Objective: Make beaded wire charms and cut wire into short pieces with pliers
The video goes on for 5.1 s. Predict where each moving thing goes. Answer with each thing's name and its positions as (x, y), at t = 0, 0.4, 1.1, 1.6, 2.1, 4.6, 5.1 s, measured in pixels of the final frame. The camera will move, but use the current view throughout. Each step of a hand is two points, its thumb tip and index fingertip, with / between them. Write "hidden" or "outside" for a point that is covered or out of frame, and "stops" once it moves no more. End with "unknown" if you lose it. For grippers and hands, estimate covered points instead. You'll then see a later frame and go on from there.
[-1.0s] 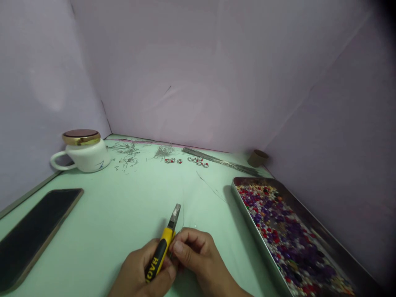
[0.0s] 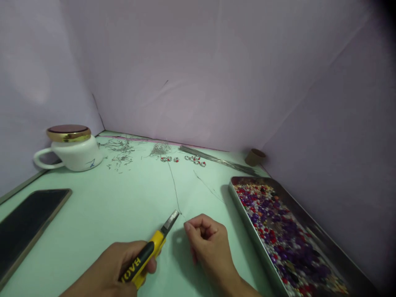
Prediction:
left hand: (141, 281)/(147, 274) (140, 275)/(145, 271) (137, 275)/(143, 272) (133, 278)/(144, 272) (122, 285)/(140, 273) outside/(139, 282) unknown
right hand: (182, 223)/(187, 233) (190, 217)/(187, 227) (184, 224)/(185, 232) (184, 225)/(184, 232) (180, 227)/(185, 235) (187, 233)/(181, 238) (188, 236)/(183, 243)

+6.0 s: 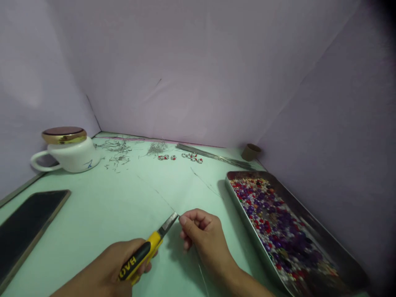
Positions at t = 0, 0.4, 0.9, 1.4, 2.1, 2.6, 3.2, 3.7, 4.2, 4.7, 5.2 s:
yellow and black pliers: (145, 252) (147, 253) (146, 251) (126, 243) (97, 232) stops
long thin silver wire: (180, 217) (181, 219) (181, 219) (184, 216) (163, 215) (150, 185) (153, 183) (155, 194) (155, 194) (154, 201) (154, 203)
left hand: (135, 274)/(145, 273) (129, 287)/(144, 273) (129, 285)/(142, 273) unknown
right hand: (178, 215)/(181, 223) (180, 216)/(181, 225) (181, 216)/(178, 224) (183, 209)/(180, 217) (167, 218)/(170, 226) (149, 186)/(150, 189) (163, 198)/(157, 206) (156, 210)/(152, 218) (156, 213)/(151, 217) (159, 208)/(156, 217) (154, 216)/(157, 221)

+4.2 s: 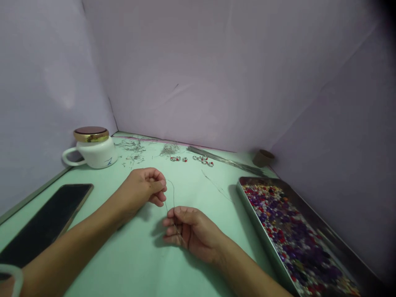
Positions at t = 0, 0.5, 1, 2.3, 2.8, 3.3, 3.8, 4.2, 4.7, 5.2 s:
yellow and black pliers: (120, 224) (120, 224) (120, 224) (120, 224) (120, 224) (120, 224) (120, 224) (120, 224) (129, 212) (137, 202)
long thin silver wire: (173, 194) (172, 200) (172, 202) (175, 215) (180, 243) (186, 213) (184, 210) (179, 206) stops
left hand: (167, 183)/(166, 185) (168, 185)/(167, 187) (168, 185)/(165, 192) (168, 193)/(165, 196) (182, 228)/(180, 233) (183, 211)/(182, 212) (167, 210)/(171, 215) (166, 198)/(169, 207) (167, 196)/(168, 205) (166, 189)/(171, 188)
right hand: (174, 212)/(169, 215) (177, 207)/(174, 215) (173, 215)/(174, 220) (180, 236)/(183, 238) (182, 224)/(181, 219) (188, 212)/(191, 210) (190, 208)/(193, 207) (184, 212)/(184, 213) (180, 218)/(183, 231) (184, 212)/(186, 226)

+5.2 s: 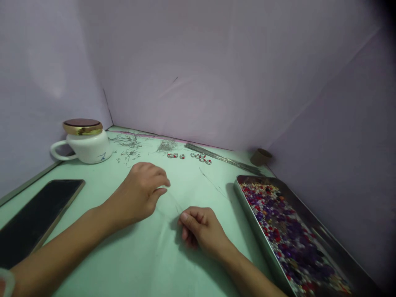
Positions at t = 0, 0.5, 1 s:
yellow and black pliers: (136, 191) (139, 190) (158, 214)
long thin silver wire: (176, 205) (194, 186) (196, 186)
left hand: (162, 187)/(167, 186) (126, 205)/(136, 197) (139, 237)/(158, 227)
right hand: (181, 210)/(182, 225) (194, 196)/(194, 208) (198, 196)/(196, 208)

